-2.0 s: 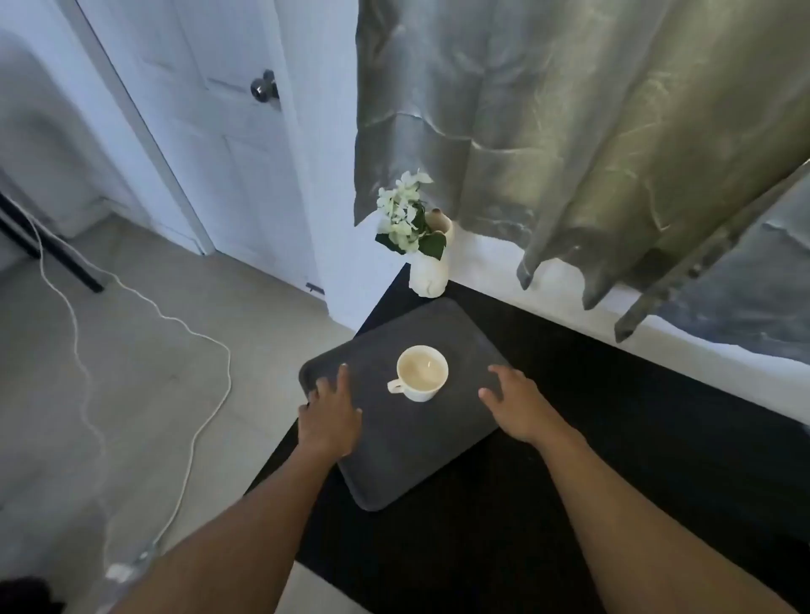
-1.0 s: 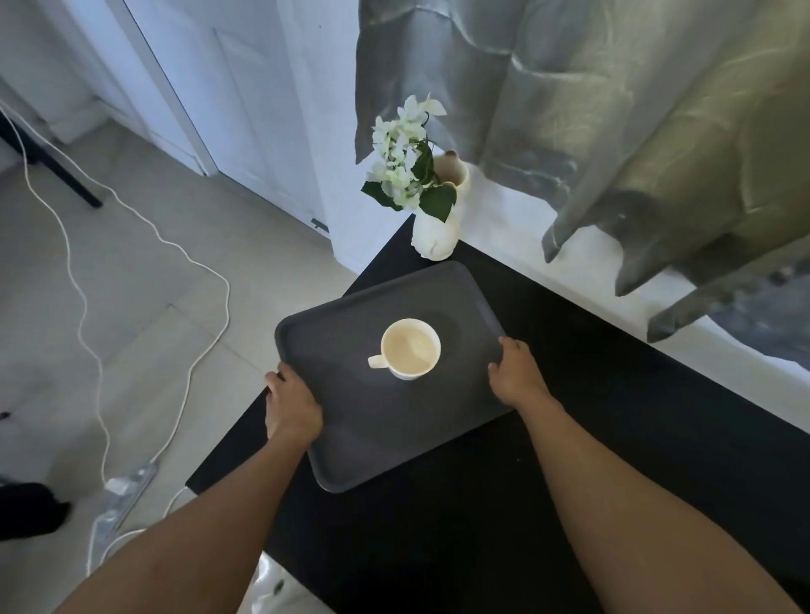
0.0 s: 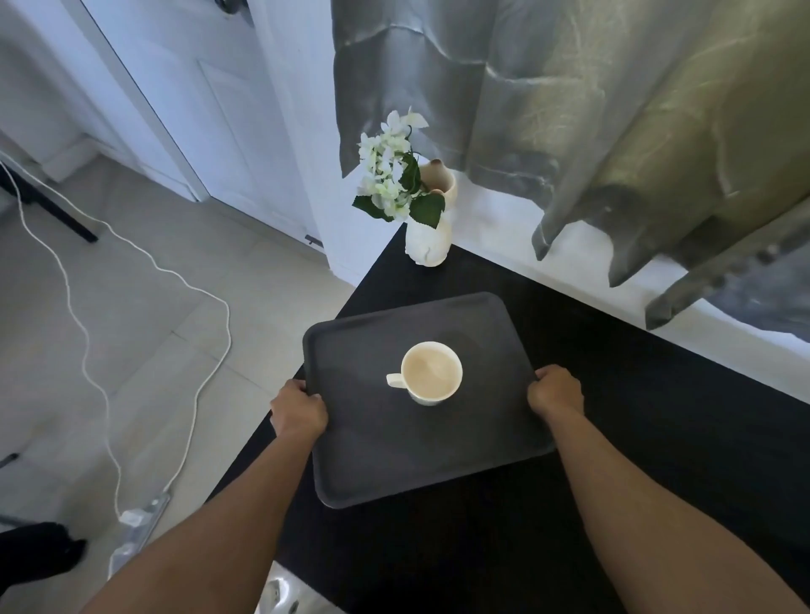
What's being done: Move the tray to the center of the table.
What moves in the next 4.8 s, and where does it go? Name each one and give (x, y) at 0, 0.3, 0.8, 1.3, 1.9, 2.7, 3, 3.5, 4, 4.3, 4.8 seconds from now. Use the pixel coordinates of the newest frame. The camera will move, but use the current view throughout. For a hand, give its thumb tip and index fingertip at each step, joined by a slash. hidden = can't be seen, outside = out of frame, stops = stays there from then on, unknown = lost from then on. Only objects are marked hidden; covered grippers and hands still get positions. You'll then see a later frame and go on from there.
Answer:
dark gray tray with a white cup: (423, 398) (441, 404) (486, 412) (519, 403) (517, 375) (516, 364) stops
left hand: (314, 397)/(305, 388) (332, 386)/(323, 375) (389, 361)/(383, 347) (435, 341)/(429, 326) (442, 311)/(437, 299) (444, 299)/(442, 289) stops
right hand: (533, 386)/(534, 379) (558, 415)/(555, 414) (620, 475)/(611, 481) (648, 484)/(640, 488) (635, 449)/(635, 444) (632, 427)/(632, 425) (629, 426)/(630, 424) (633, 425)/(633, 422) stops

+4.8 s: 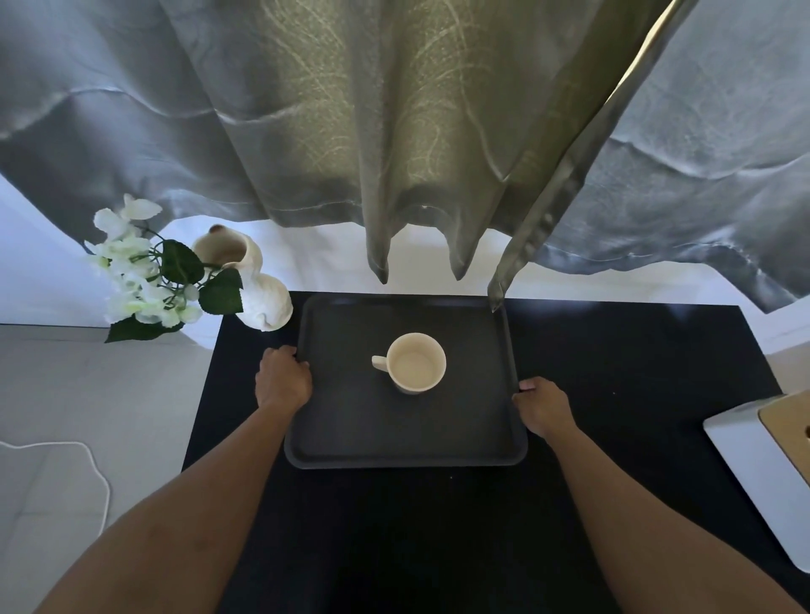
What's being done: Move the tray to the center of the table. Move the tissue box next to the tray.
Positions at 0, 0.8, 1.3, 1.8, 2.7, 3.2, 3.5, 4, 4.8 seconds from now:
white tissue box with wooden lid: (772, 462) (772, 462) (772, 462) (772, 462) (760, 461) (759, 468) (748, 470) (684, 417) (621, 339)
left hand: (303, 364)/(293, 350) (373, 332)/(369, 342) (582, 392)/(572, 395) (735, 434)/(724, 430) outside/(778, 387) (799, 428)/(770, 408) (782, 445)/(740, 420) (698, 420)/(663, 401) (623, 343)/(590, 332)
right hand: (520, 398)/(523, 387) (593, 391)/(588, 411) (799, 441)/(779, 444) outside outside outside outside outside (739, 358)/(723, 350)

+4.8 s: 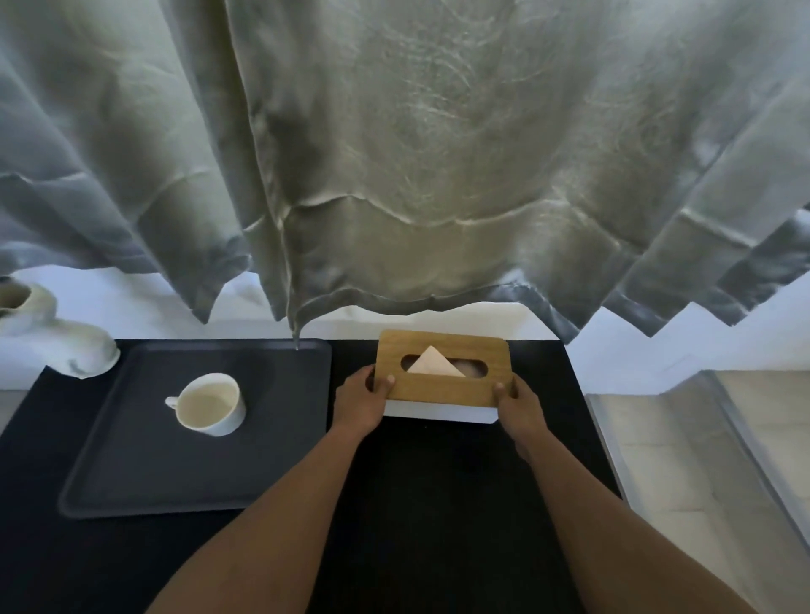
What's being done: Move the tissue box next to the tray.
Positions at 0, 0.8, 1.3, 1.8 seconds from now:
white tissue box with wooden lid: (442, 375) (432, 354) stops
left hand: (391, 373)/(379, 366) (385, 353)/(374, 349) (385, 353)/(374, 350) (385, 355)/(365, 349)
right hand: (497, 382)/(497, 377) (486, 354)/(488, 348) (485, 351)/(490, 346) (494, 354)/(503, 355)

